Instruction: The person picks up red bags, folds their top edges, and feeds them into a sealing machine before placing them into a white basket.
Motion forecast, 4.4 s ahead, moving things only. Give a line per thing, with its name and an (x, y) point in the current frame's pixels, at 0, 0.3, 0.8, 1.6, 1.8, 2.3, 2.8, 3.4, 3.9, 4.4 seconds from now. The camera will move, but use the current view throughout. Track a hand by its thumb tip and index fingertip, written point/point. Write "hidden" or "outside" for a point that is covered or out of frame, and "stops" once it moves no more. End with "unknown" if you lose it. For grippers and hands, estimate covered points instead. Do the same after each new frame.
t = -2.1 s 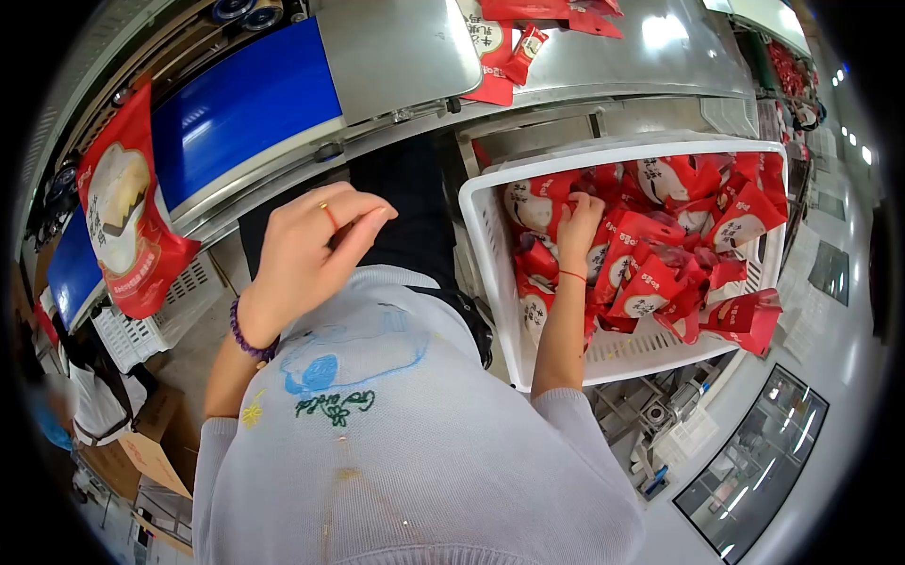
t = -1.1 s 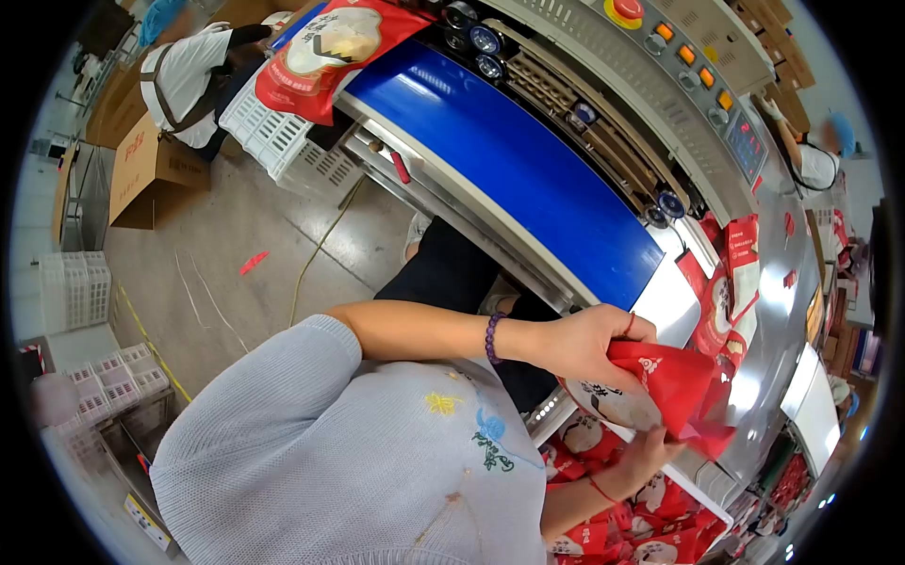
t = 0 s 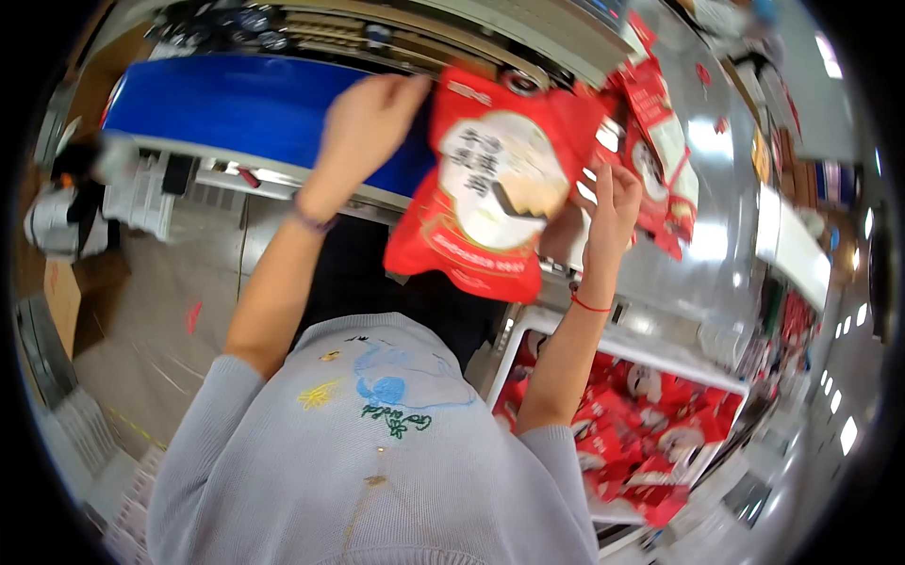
red snack bag: (492, 181) (328, 150) (328, 150) (328, 150) (328, 150) (328, 150) hidden hidden hidden hidden
red snack bag: hidden hidden hidden (618, 328) (612, 298) (616, 250) (578, 227) (579, 242) stops
red snack bag with loose small packets: hidden hidden hidden hidden hidden (565, 361) (565, 361) (565, 361) (565, 361) (538, 370)
left hand: (423, 83)/(418, 95) (473, 248)/(478, 259) (554, 376)/(572, 352) (606, 318)/(625, 283) (602, 267)/(597, 262) (599, 183)/(592, 194) (549, 144)/(542, 143) (568, 299)/(571, 302) (580, 325)/(579, 328) (566, 344)/(567, 342)
right hand: (607, 169)/(611, 171) (626, 351)/(648, 355) (628, 434)/(638, 438) (625, 309)/(642, 298) (648, 296)/(647, 285) (648, 231)/(656, 241) (623, 194)/(633, 207) (608, 347)/(618, 350) (544, 382)/(554, 361) (559, 338)/(544, 343)

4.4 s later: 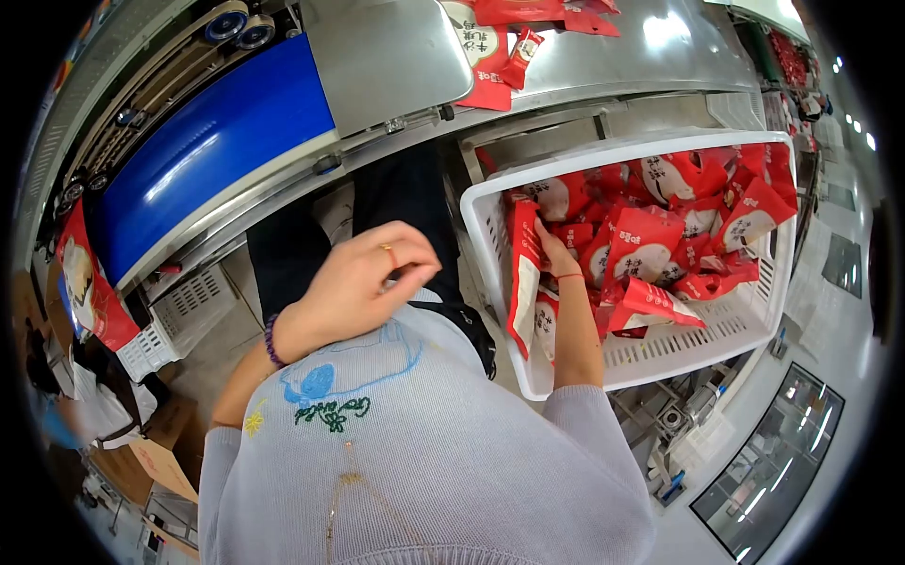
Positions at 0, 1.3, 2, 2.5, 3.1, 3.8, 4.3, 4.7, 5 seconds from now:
red snack bag with loose small packets: (525, 275) (534, 266) (536, 265) (535, 267) (561, 300) (176, 443) (146, 488) (130, 450) (127, 435)
left hand: (425, 267)/(431, 262) (555, 198)/(542, 186) (554, 199)/(534, 194) (560, 205)/(538, 206) (584, 279)/(582, 239) (186, 475)/(116, 463) (144, 489)/(130, 506) (124, 457)/(115, 473) (121, 445)/(112, 458)
right hand: (533, 216)/(527, 231) (539, 207)/(523, 208) (541, 204)/(525, 204) (551, 203)/(533, 202) (583, 267)/(573, 254) (178, 475)/(115, 436) (141, 500)/(124, 484) (121, 461)/(113, 451) (117, 448)/(110, 438)

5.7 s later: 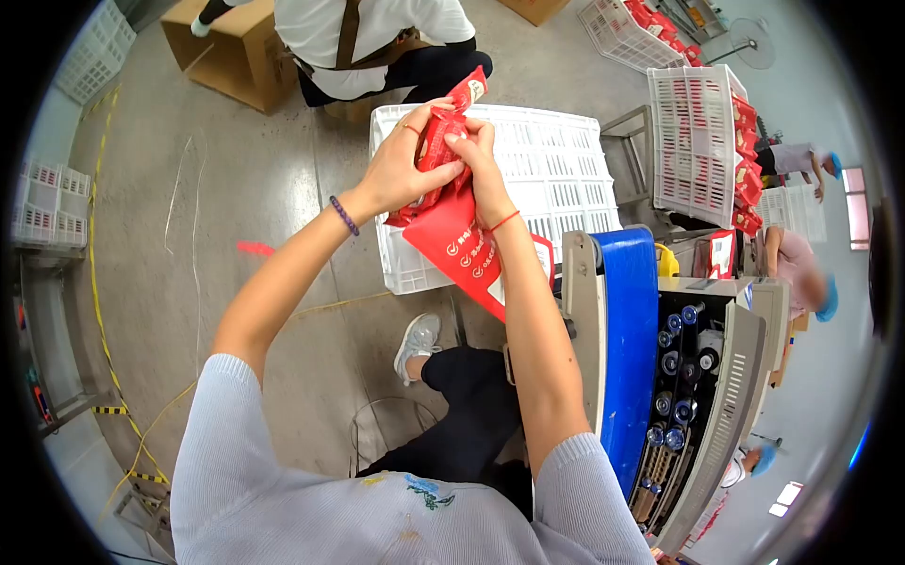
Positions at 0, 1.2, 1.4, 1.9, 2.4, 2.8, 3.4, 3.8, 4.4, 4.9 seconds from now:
red snack bag with loose small packets: (464, 226) (486, 242) (486, 242) hidden hidden hidden hidden hidden hidden hidden
red snack bag: hidden hidden hidden hidden hidden hidden outside outside (587, 564) (604, 556)
left hand: (458, 162)/(449, 102) (325, 200)/(334, 195) (353, 306)/(358, 310) (464, 379)/(456, 382) (480, 483)/(483, 467) outside outside (616, 555)/(607, 550) (627, 527)/(614, 528) (631, 547)/(627, 542)
right hand: (453, 134)/(461, 119) (402, 381)/(385, 358) (469, 519)/(462, 506) outside outside outside outside outside (608, 562)/(602, 560) outside

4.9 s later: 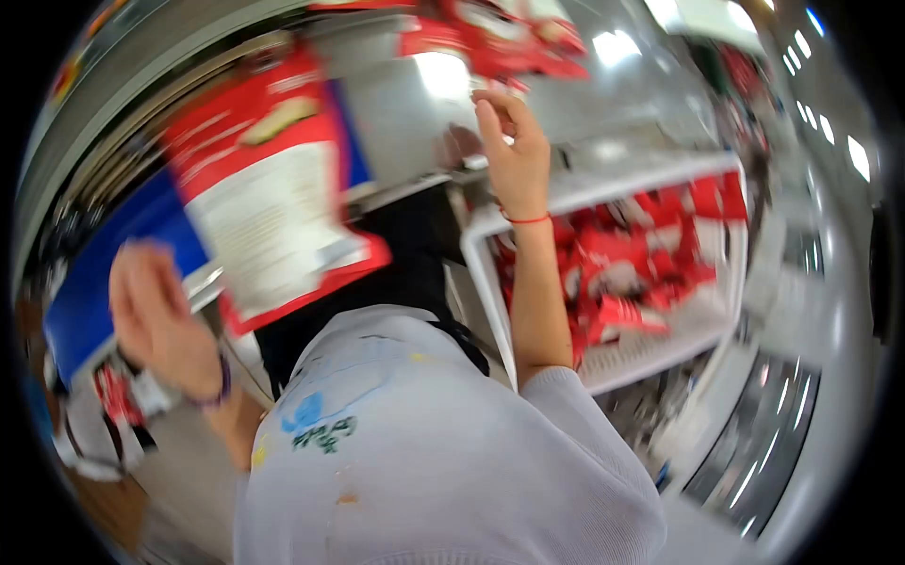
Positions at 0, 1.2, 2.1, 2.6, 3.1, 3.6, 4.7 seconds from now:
red snack bag: hidden (187, 229) (437, 121) (187, 212) stops
red snack bag: hidden (649, 320) hidden hidden hidden (640, 263) (467, 148)
left hand: (146, 247)/(158, 236) (266, 281)/(228, 237) (331, 76)/(337, 85) (170, 167)/(181, 152) (458, 247)/(471, 243) (484, 279)/(499, 202) (422, 184)/(409, 142)
right hand: (495, 110)/(492, 99) (423, 284)/(480, 207) (471, 47)/(489, 52) (399, 73)/(411, 71) (595, 296)/(617, 293) (631, 256)/(639, 236) (496, 156)/(497, 139)

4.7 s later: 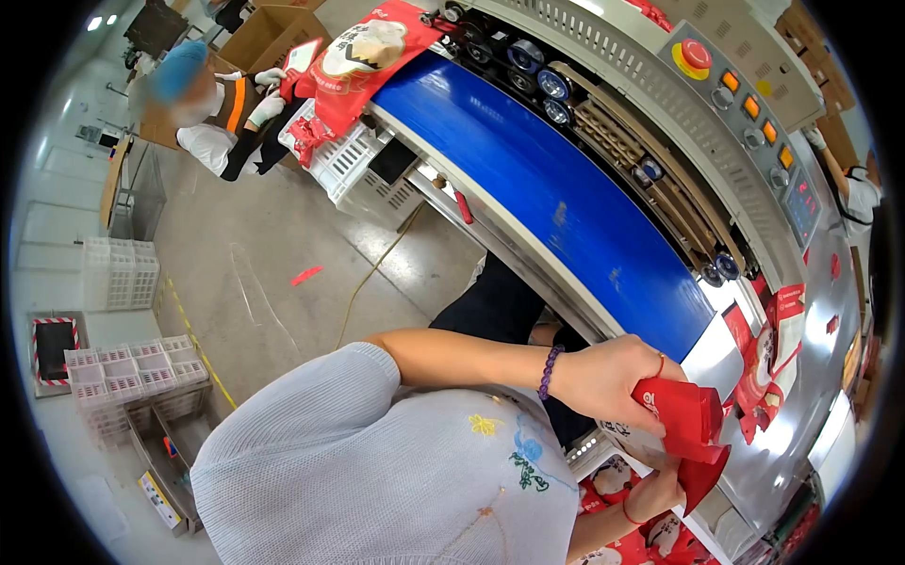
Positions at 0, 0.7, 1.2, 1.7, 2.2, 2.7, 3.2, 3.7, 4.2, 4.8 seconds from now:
red snack bag: (676, 431) (558, 372) (542, 368) (533, 364) (654, 396) (706, 390) (699, 369) (701, 359) stops
red snack bag: hidden hidden hidden hidden hidden hidden hidden hidden (627, 549) (697, 482)
left hand: (649, 439)/(678, 398) (528, 359)/(547, 339) (512, 391)/(530, 377) (513, 387)/(527, 381) (623, 369)/(627, 350) (718, 332)/(702, 332) (712, 274)/(699, 279) (669, 385)/(645, 400) (645, 477)/(640, 474) (678, 451)/(695, 437)
right hand: (672, 450)/(686, 439) (565, 387)/(584, 350) (525, 369)/(550, 332) (523, 365)/(551, 333) (654, 417)/(676, 403) (737, 406)/(734, 396) (751, 352)/(751, 368) (711, 479)/(708, 472) (621, 529)/(628, 535) (668, 502)/(690, 494)

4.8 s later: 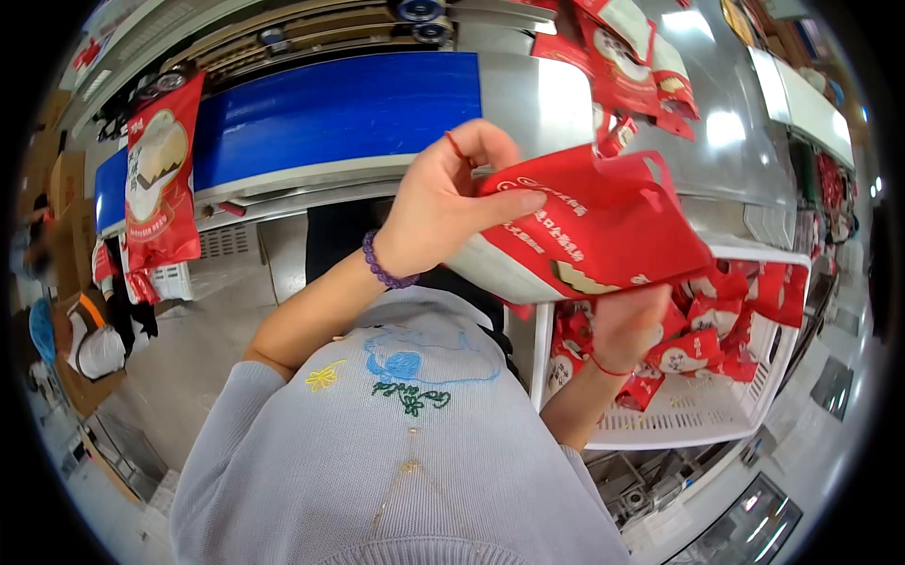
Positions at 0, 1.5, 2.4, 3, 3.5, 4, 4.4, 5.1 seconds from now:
red snack bag: (573, 233) (469, 112) (332, 130) (332, 130) (332, 130) (332, 130) hidden hidden
red snack bag: hidden hidden (644, 330) (603, 177) (572, 158) (521, 141) (327, 118) (327, 118)
left hand: (535, 213)/(538, 179) (374, 32)/(384, 53) (569, 271)/(591, 234) (588, 139)/(580, 137) (554, 67)/(549, 76) (452, 76)/(447, 74) (626, 218)/(636, 212) (672, 335)/(699, 271)
right hand: (626, 271)/(648, 239) (561, 43)/(566, 46) (665, 357)/(677, 348) (683, 199)/(679, 186) (650, 112)/(660, 125) (597, 80)/(613, 93) (696, 261)/(709, 256) (728, 290)/(741, 282)

